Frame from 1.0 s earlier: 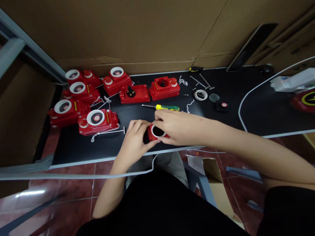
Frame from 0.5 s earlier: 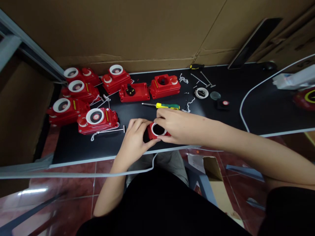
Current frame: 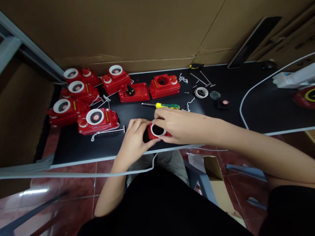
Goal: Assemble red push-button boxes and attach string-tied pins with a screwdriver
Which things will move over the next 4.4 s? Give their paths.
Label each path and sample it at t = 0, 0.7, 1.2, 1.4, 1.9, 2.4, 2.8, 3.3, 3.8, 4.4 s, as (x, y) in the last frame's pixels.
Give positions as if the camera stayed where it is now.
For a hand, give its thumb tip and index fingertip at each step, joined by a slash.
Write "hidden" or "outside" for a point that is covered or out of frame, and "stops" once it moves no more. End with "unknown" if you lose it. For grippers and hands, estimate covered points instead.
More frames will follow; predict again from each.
right hand: (159, 135)/(158, 127) (157, 136)/(159, 126) (155, 137)/(160, 127) (154, 136)/(164, 124) (162, 134)/(154, 130) (160, 137)/(155, 127) (159, 137)/(155, 126) (160, 138)/(155, 128) (160, 136)/(158, 128) (159, 138)/(160, 128)

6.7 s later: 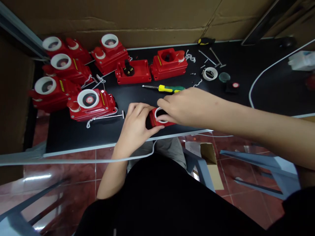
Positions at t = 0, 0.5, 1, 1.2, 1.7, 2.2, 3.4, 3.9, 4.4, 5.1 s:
red box cover: (162, 118) (163, 117) (163, 118) (163, 117) (164, 114) (165, 116) (171, 110) (172, 114) stops
white threaded ring: (162, 115) (163, 114) (165, 113) (164, 113) (166, 108) (170, 110) (175, 106) (181, 107) stops
left hand: (162, 126)/(155, 111) (161, 125)/(155, 111) (161, 125)/(154, 111) (160, 125)/(153, 111) (157, 124)/(152, 111) (157, 125)/(152, 111) (152, 120)/(150, 101) (109, 79)/(103, 51) (115, 80)/(112, 55) (122, 86)/(116, 72)
right hand: (161, 120)/(161, 109) (160, 120)/(159, 110) (157, 124)/(155, 110) (157, 126)/(156, 110) (156, 124)/(155, 112) (155, 127)/(155, 113) (164, 105)/(167, 96) (227, 81)/(224, 77) (223, 86)/(220, 84) (226, 84)/(224, 86)

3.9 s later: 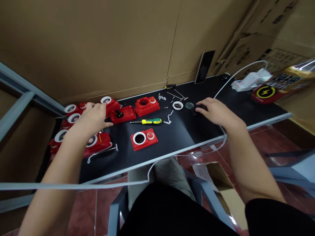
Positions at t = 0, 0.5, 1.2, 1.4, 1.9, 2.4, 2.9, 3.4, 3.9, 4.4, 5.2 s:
red box base with switch: (123, 115) (123, 115) (124, 118) (120, 121) (134, 132) (136, 134) (138, 135) (141, 131) (140, 132) stops
black button with red label: (199, 109) (195, 111) (194, 110) (202, 108) (183, 115) (136, 127) (136, 131) stops
round glass disc: (190, 106) (190, 106) (190, 106) (190, 106) (190, 106) (190, 106) (190, 106) (190, 106) (191, 104) (173, 95) (136, 130)
left hand: (109, 123)/(105, 107) (113, 122)/(110, 107) (118, 125)/(113, 117) (115, 129)/(110, 120) (128, 141)/(127, 134) (133, 142)/(130, 129) stops
right hand: (194, 109)/(193, 106) (193, 112)/(192, 110) (193, 111)/(193, 112) (199, 108)/(198, 109) (183, 116)/(182, 116) (137, 129)/(135, 127) (137, 133)/(134, 132) (177, 100)/(176, 100) (189, 106)/(191, 105) (172, 102)/(172, 96) (137, 134)/(135, 129)

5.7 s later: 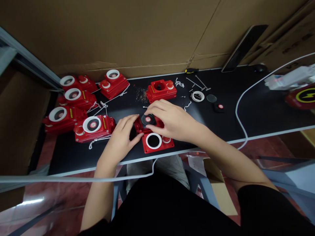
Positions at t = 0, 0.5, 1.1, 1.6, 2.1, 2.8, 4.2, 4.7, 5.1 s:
red box cover: (158, 142) (158, 142) (158, 152) (158, 131) (153, 119) stops
white threaded ring: (154, 141) (153, 142) (153, 153) (152, 131) (147, 119) stops
left hand: (141, 132)/(140, 116) (136, 145)/(133, 129) (148, 161)/(143, 146) (145, 144)/(139, 125) (145, 131)/(140, 113) (144, 130)/(149, 120) (147, 132)/(141, 107) (146, 133)/(138, 106) (147, 132)/(138, 107)
right hand: (147, 126)/(146, 119) (165, 147)/(164, 133) (166, 159)/(165, 148) (166, 144)/(165, 127) (160, 130)/(157, 115) (161, 130)/(157, 116) (176, 124)/(169, 111) (190, 128)/(187, 121) (191, 130)/(189, 123)

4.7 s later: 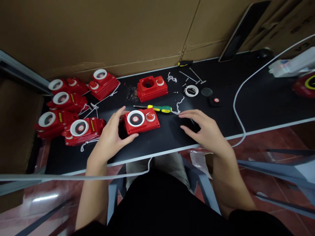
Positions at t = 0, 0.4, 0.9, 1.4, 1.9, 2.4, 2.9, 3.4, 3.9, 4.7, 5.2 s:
red box cover: (142, 119) (142, 119) (142, 119) (141, 119) (141, 119) (141, 119) (140, 119) (139, 125) stops
white threaded ring: (136, 119) (136, 119) (135, 118) (135, 119) (135, 118) (134, 118) (134, 119) (132, 124) stops
red box base with switch: (142, 128) (143, 128) (143, 127) (141, 127) (142, 127) (142, 127) (141, 128) (139, 133) stops
black button with red label: (136, 119) (136, 119) (135, 119) (135, 119) (135, 119) (135, 119) (134, 120) (132, 125) stops
round glass disc: (136, 119) (136, 119) (135, 119) (135, 119) (135, 119) (135, 118) (134, 119) (132, 125) stops
left hand: (137, 133)/(126, 107) (137, 132)/(126, 108) (137, 132)/(129, 112) (137, 132)/(128, 116) (137, 132)/(128, 114) (139, 132)/(128, 112) (134, 134)/(122, 110) (132, 139)/(116, 116) (132, 139)/(118, 117) (134, 139)/(121, 118) (133, 138)/(122, 119)
right hand: (182, 126)/(178, 118) (183, 127)/(180, 121) (165, 128)/(162, 122) (156, 127)/(153, 119) (157, 128)/(154, 121) (157, 128)/(154, 122) (178, 118)/(173, 112) (197, 85)/(195, 86) (189, 89)/(193, 91) (157, 128)/(155, 128) (156, 129)/(153, 129)

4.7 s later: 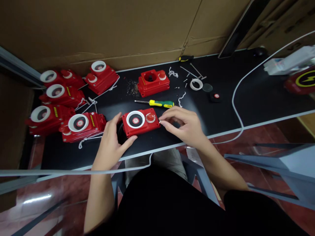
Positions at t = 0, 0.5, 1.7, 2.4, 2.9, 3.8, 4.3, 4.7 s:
green and yellow screwdriver: (156, 103) (156, 103) (156, 103) (156, 103) (165, 101) (182, 106) (179, 110) (169, 115)
right hand: (161, 123)/(159, 123) (159, 123)/(156, 124) (225, 77)/(221, 75) (203, 99)/(199, 97) (175, 103)/(172, 97) (193, 97)/(184, 90) (186, 105)/(180, 95) (178, 117)/(168, 107)

